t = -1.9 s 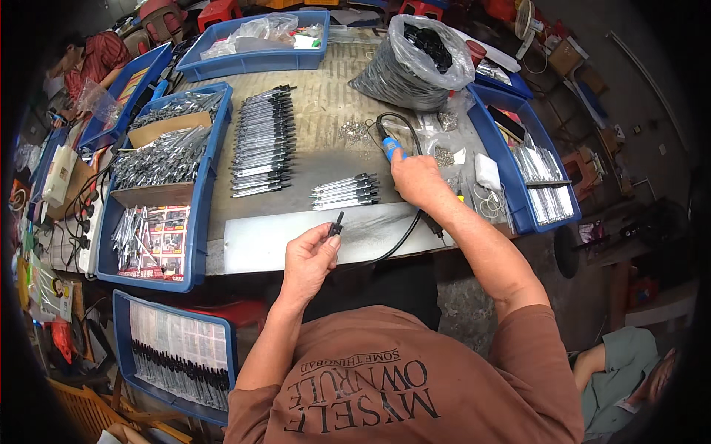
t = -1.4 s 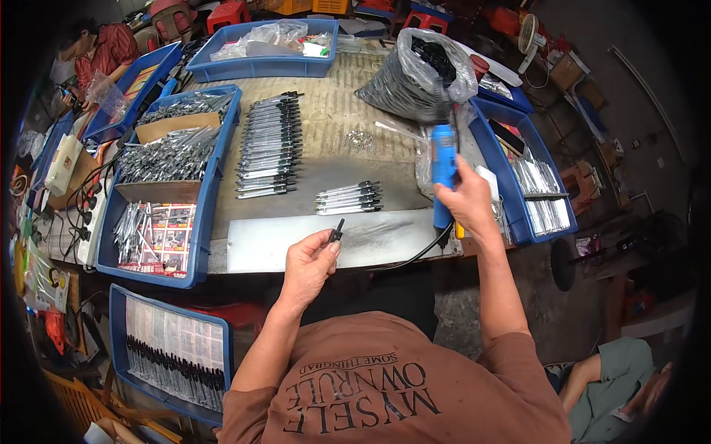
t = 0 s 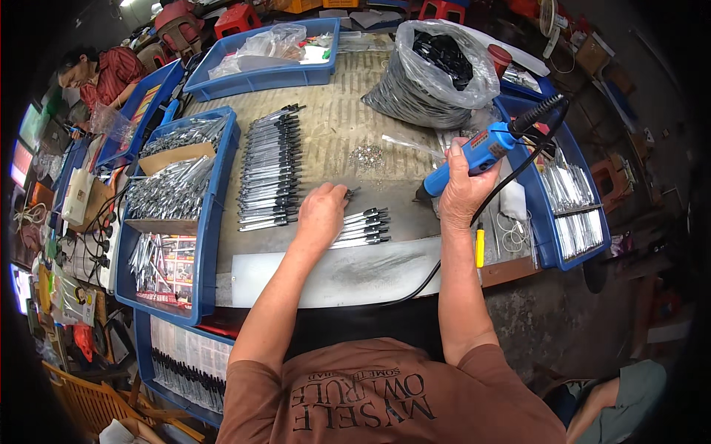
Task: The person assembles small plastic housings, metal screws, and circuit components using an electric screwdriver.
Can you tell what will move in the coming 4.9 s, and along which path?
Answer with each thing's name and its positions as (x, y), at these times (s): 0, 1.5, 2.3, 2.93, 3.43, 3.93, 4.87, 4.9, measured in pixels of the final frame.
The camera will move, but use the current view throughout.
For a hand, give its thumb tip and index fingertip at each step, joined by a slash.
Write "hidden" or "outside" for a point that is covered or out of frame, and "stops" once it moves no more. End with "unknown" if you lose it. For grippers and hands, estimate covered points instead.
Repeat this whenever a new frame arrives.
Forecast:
blue electric screwdriver: (475, 155) (478, 171) stops
metal compass with black head: (337, 200) (338, 198) (334, 202) (336, 200) (336, 193) (341, 186) stops
left hand: (344, 202)/(344, 190) (338, 198)/(338, 186) (322, 188)/(336, 172) (338, 204)/(337, 192) (338, 196)/(335, 188) (341, 189)/(338, 184) stops
right hand: (454, 144)/(480, 137) (435, 167)/(461, 151) (437, 167)/(464, 150) (444, 162)/(460, 151) (444, 162)/(460, 151) stops

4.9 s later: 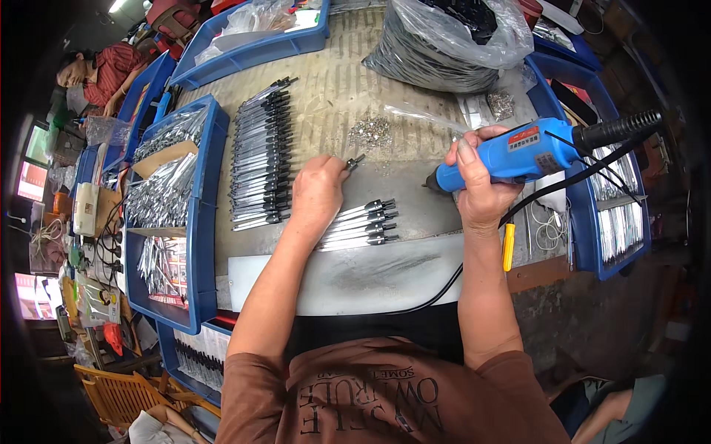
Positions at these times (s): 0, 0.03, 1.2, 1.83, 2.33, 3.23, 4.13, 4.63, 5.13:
blue electric screwdriver: (514, 154) (513, 154) (503, 149) (507, 152) (448, 108) (375, 89) (357, 85) (319, 86) (484, 119)
metal compass with black head: (343, 169) (342, 168) (332, 168) (336, 177) (346, 178) hidden (352, 181) stops
right hand: (455, 148)/(488, 127) (456, 147)/(487, 126) (441, 153)/(475, 125) (451, 147)/(479, 124) (383, 123)/(410, 86) (328, 109)/(349, 82) (314, 114)/(333, 89) (298, 117)/(308, 99) (429, 112)/(450, 87)

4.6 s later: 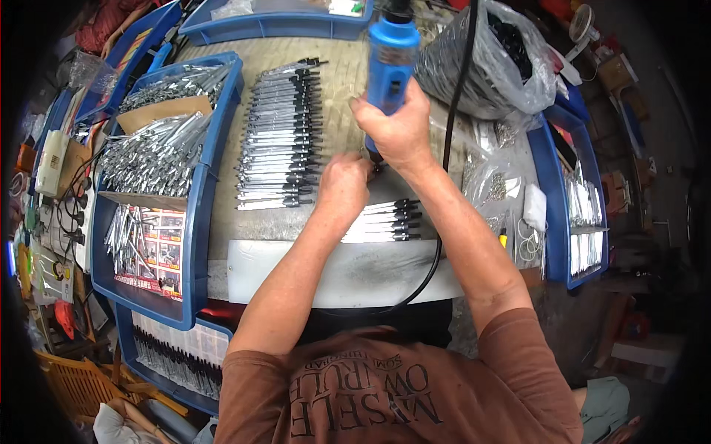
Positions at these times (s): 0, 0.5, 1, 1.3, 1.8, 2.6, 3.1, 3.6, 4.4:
blue electric screwdriver: (388, 80) (524, 154) (518, 157) (521, 151) (514, 134) (516, 135) (517, 151) (521, 156) (522, 158)
bunch of metal compasses with black heads: (382, 222) (382, 222) (383, 218) (394, 213) (399, 201) (400, 204) (391, 216) (390, 219) (392, 223)
left hand: (364, 173)/(369, 173) (374, 176)/(370, 170) (396, 228)/(389, 185) (406, 230)/(399, 188) (410, 222)/(398, 182) (409, 224)/(401, 189) (392, 228)/(386, 204) (385, 227)/(382, 212) (375, 233)/(381, 216)
right hand: (356, 102)/(370, 88) (488, 138)/(502, 121) (494, 142)/(503, 130) (504, 139)/(507, 127) (501, 123)/(505, 116) (501, 124)/(505, 116) (496, 136)/(505, 125) (500, 142)/(507, 132) (501, 143)/(509, 132)

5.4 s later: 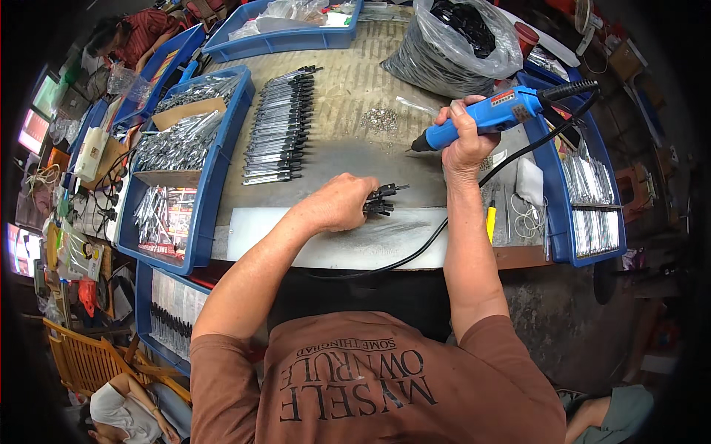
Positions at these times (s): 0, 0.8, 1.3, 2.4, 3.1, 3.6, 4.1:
blue electric screwdriver: hidden (486, 117) (486, 118) (497, 117) (508, 109) (510, 112) (514, 114)
bunch of metal compasses with black heads: (367, 201) (356, 148) (350, 156) (304, 161) (167, 310) (191, 300) (187, 298)
left hand: (357, 211)/(371, 193) (375, 166)/(372, 141) (374, 170)/(361, 135) (335, 162)/(310, 139) (164, 298)/(157, 303) (187, 292)/(184, 300) (181, 294)/(183, 299)

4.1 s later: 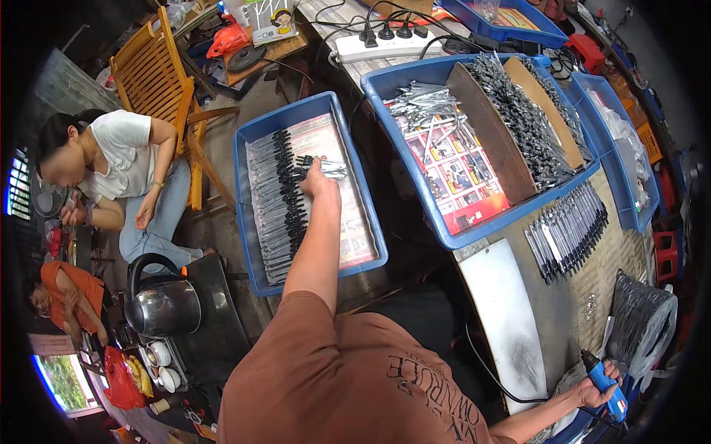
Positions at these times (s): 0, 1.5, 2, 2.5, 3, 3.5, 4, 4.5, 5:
left hand: (318, 157)/(312, 160) (328, 170)/(318, 164) (334, 193)/(319, 173) (332, 191)/(327, 156) (331, 180)/(327, 156) (332, 177)/(325, 154) (341, 178)/(332, 155) (301, 168)/(302, 156) (299, 174)/(302, 166)

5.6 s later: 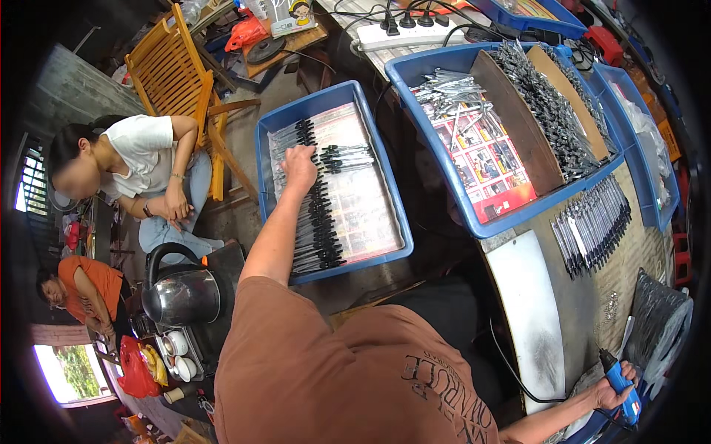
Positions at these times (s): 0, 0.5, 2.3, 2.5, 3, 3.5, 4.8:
left hand: (308, 161)/(314, 148) (317, 165)/(319, 162) (312, 174)/(320, 169) (317, 179)/(323, 175) (323, 182)/(327, 177) (319, 178)/(323, 170) (321, 175)/(325, 163)

